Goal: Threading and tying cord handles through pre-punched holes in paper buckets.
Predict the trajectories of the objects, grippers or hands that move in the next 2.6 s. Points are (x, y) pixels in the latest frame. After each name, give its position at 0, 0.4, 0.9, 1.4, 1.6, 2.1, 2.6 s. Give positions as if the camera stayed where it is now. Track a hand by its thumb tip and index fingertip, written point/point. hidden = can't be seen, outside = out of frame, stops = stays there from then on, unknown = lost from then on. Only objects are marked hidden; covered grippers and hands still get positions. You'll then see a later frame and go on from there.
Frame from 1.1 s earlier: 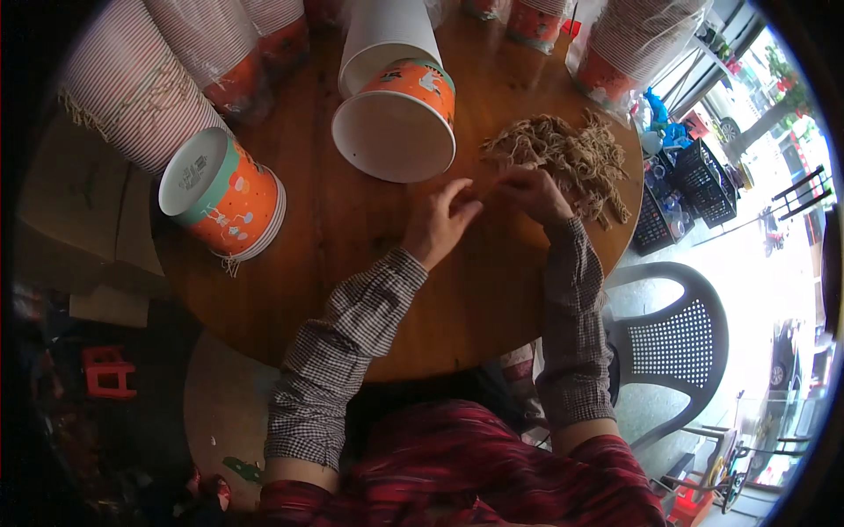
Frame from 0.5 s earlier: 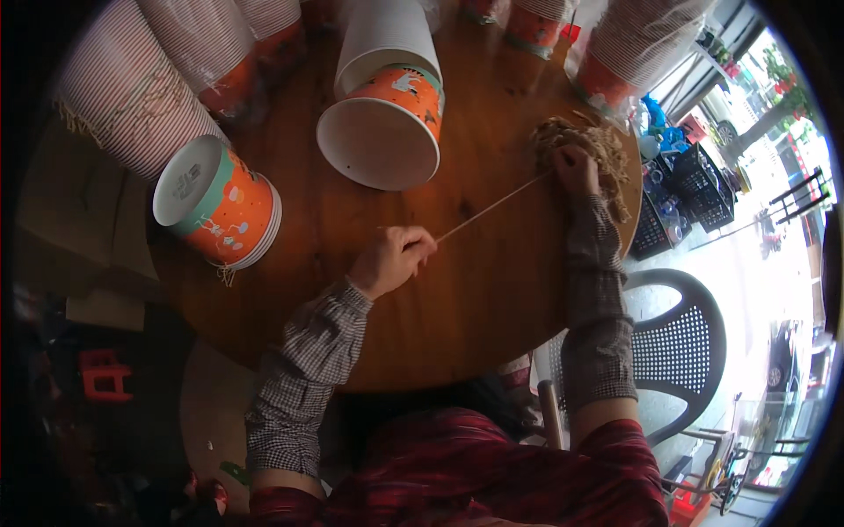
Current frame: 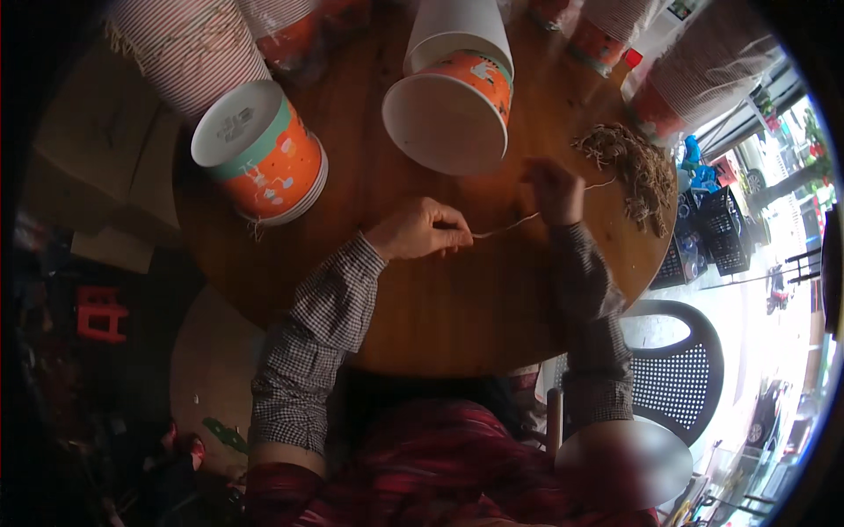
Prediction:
single tan twine cord: (525, 220) (510, 191) (527, 194) (524, 195) (523, 196) (526, 193) (531, 192)
left hand: (471, 237)/(469, 240) (437, 205)/(442, 204) (422, 175)/(424, 206) (447, 190)/(442, 217) (444, 191)/(441, 208) (441, 196)/(442, 199) (443, 190)/(443, 193)
right hand: (534, 165)/(530, 162) (435, 211)/(439, 193) (458, 206)/(461, 200) (451, 207)/(452, 200) (450, 209)/(451, 200) (454, 208)/(457, 199) (460, 202)/(463, 194)

